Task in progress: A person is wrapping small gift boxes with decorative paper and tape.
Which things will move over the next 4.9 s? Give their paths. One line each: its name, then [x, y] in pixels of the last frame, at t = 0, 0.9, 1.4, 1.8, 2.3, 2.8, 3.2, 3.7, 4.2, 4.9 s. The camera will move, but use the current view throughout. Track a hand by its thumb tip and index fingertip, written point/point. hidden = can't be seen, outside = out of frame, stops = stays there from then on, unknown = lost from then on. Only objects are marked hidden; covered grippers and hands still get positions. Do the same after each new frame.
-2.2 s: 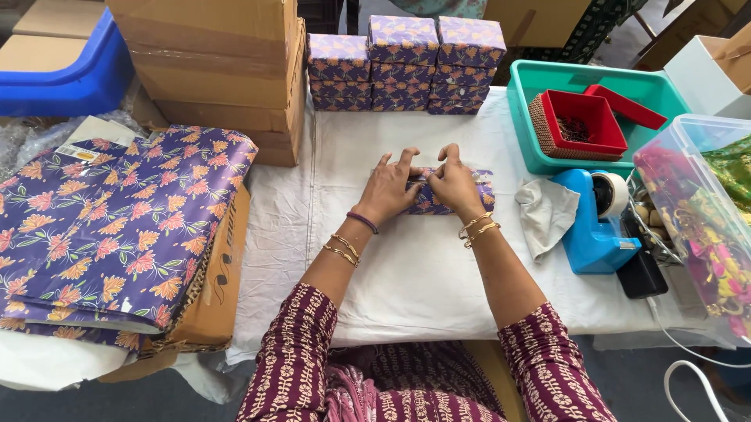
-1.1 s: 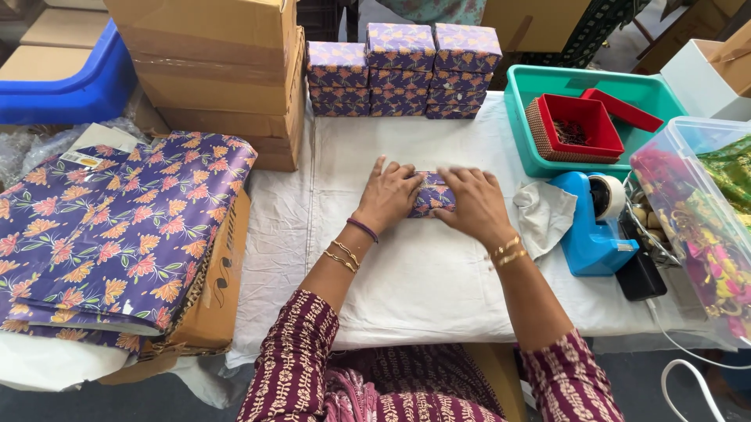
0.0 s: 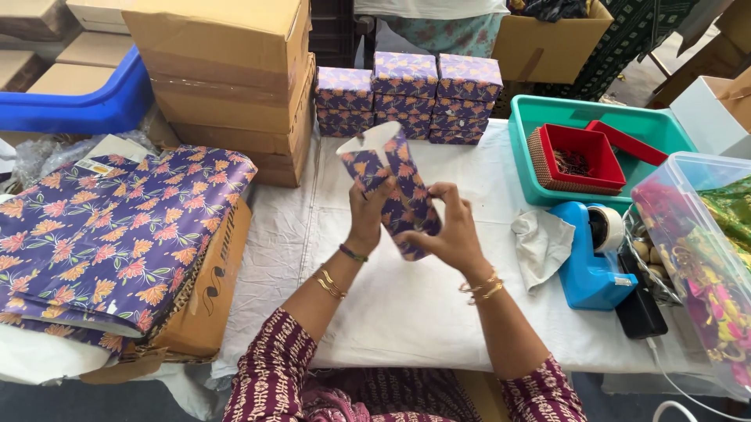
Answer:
small gift box in purple floral paper: [395, 191] [409, 210] [421, 218] [427, 217] [429, 219] [425, 222] [425, 218] [414, 221] stops
left hand: [391, 180]/[393, 175] [391, 185]/[405, 182] [398, 199]/[410, 178] [414, 212]/[400, 188] [400, 203]/[394, 169] [403, 196]/[407, 170] [397, 198]/[409, 194] [412, 195]/[420, 185] [427, 204]/[432, 196] [414, 204]/[416, 185]
right hand: [401, 231]/[437, 187] [423, 218]/[431, 195] [434, 212]/[440, 198] [444, 205]/[458, 201] [447, 210]/[458, 201] [428, 207]/[454, 190] [439, 200]/[454, 203] [436, 217]/[435, 210] [429, 221]/[425, 209] [423, 221]/[426, 199]

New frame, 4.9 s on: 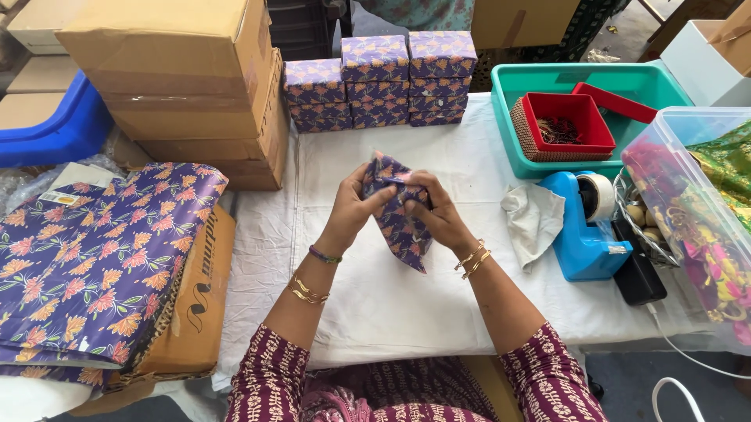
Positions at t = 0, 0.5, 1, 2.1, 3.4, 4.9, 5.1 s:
small gift box in purple floral paper: [398, 212] [397, 216] [405, 216] [410, 206] [391, 198] [410, 194] [428, 191]
left hand: [393, 190]/[394, 171] [384, 185]/[393, 177] [395, 187]/[405, 179] [385, 185]/[397, 179] [370, 184]/[382, 178] [396, 196]/[375, 152] [415, 217]/[404, 183]
right hand: [405, 206]/[406, 184] [399, 213]/[398, 194] [399, 220]/[412, 170] [410, 211]/[428, 179] [380, 222]/[415, 187] [405, 201]/[444, 165] [446, 164]/[467, 154]

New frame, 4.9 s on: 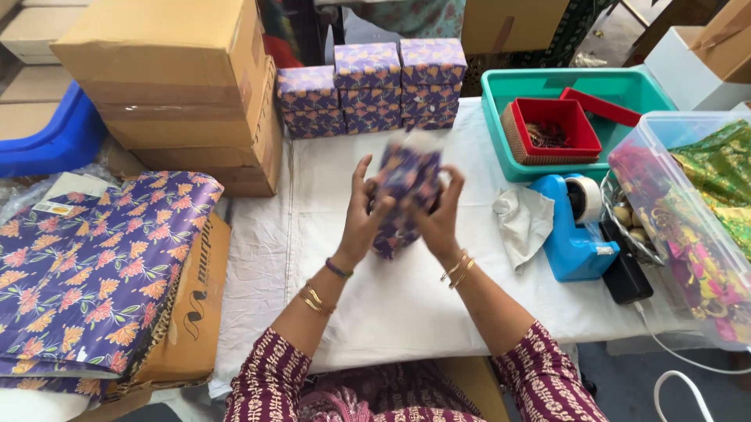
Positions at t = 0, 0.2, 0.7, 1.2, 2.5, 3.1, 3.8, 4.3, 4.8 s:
small gift box in purple floral paper: [405, 197] [422, 194] [416, 182] [383, 166] [386, 196] [399, 200] [397, 199] [397, 210] [396, 213]
left hand: [390, 200]/[369, 156] [410, 219]/[399, 186] [347, 174]/[329, 164] [359, 178]/[361, 168] [361, 185]/[367, 165] [373, 201]/[362, 170] [379, 200]/[363, 174] [384, 196]/[396, 192] [382, 198]/[393, 197]
right hand: [400, 204]/[438, 167] [440, 167]/[460, 156] [439, 171]/[477, 160] [424, 180]/[459, 149] [390, 216]/[417, 185] [417, 203]/[421, 174] [418, 202]/[411, 197] [414, 204]/[412, 183] [413, 205]/[411, 196]

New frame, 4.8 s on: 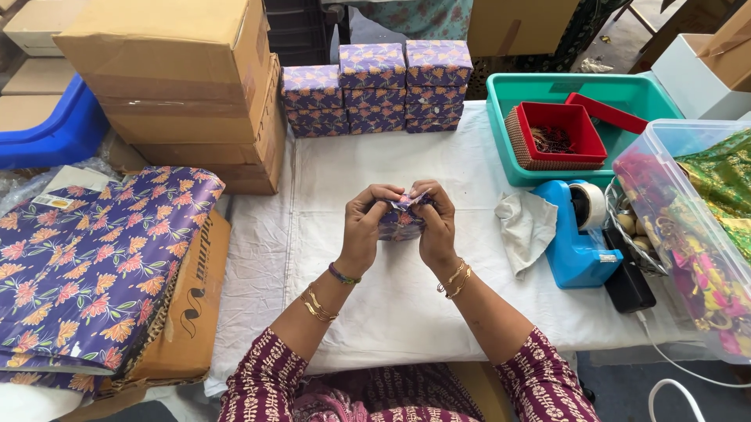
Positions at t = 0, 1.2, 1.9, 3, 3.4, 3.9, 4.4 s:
small gift box in purple floral paper: [400, 217] [403, 221] [402, 209] [397, 201] stops
left hand: [386, 201]/[397, 201] [403, 212]/[408, 201] [408, 211]/[398, 176] [408, 212]/[383, 175] [407, 212]/[380, 178] stops
right hand: [417, 209]/[416, 200] [412, 212]/[417, 195] [410, 217]/[413, 211] [493, 205]/[500, 186] [622, 240]/[627, 244] [600, 241]/[607, 243] [619, 260]/[649, 245]

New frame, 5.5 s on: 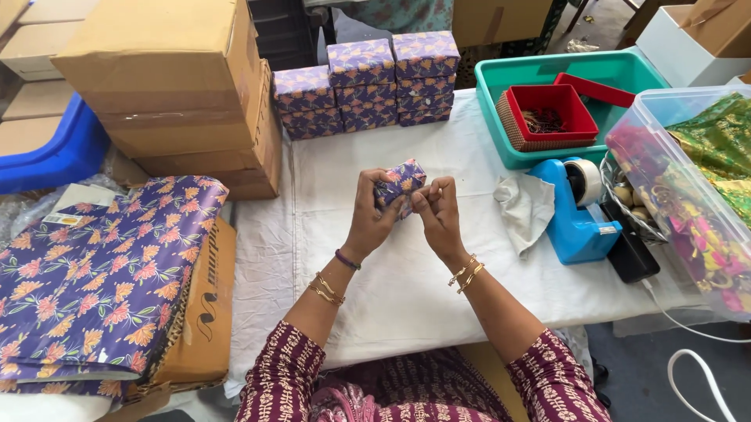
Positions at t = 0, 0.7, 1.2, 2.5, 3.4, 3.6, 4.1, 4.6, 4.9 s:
left hand: [403, 198]/[389, 179] [404, 200]/[385, 183] [399, 197]/[381, 180] [379, 182]/[381, 163] [389, 185]/[396, 183] [380, 180]/[386, 183] [390, 190]/[390, 180] [384, 184]/[384, 170] [384, 190]/[371, 155]
right hand: [416, 195]/[430, 193] [415, 196]/[442, 190] [437, 163]/[445, 144] [411, 199]/[405, 176] [402, 199]/[414, 185] [394, 204]/[413, 183] [388, 220]/[414, 172] [406, 195]/[423, 178] [418, 184]/[433, 175]

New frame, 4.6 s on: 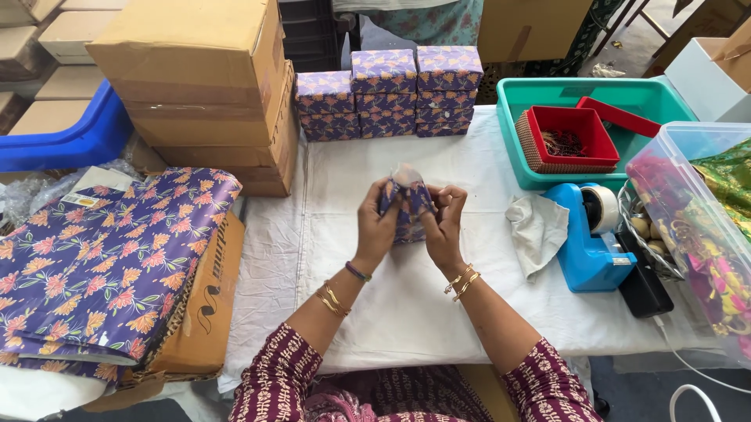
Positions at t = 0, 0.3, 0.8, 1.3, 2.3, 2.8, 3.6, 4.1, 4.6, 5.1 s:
left hand: [400, 194]/[400, 181] [398, 200]/[389, 164] [397, 202]/[397, 167] [402, 196]/[411, 190] [401, 224]/[408, 196] [399, 224]/[403, 215] [404, 220]/[412, 200] [405, 217]/[408, 203] [404, 215]/[411, 198] [415, 208]/[404, 193]
right hand: [420, 207]/[439, 192] [433, 197]/[449, 189] [416, 205]/[444, 187] [430, 203]/[422, 205] [427, 206]/[424, 199] [422, 220]/[422, 205] [416, 222]/[412, 209] [419, 215]/[423, 182] [418, 213]/[413, 203] [419, 218]/[419, 197]

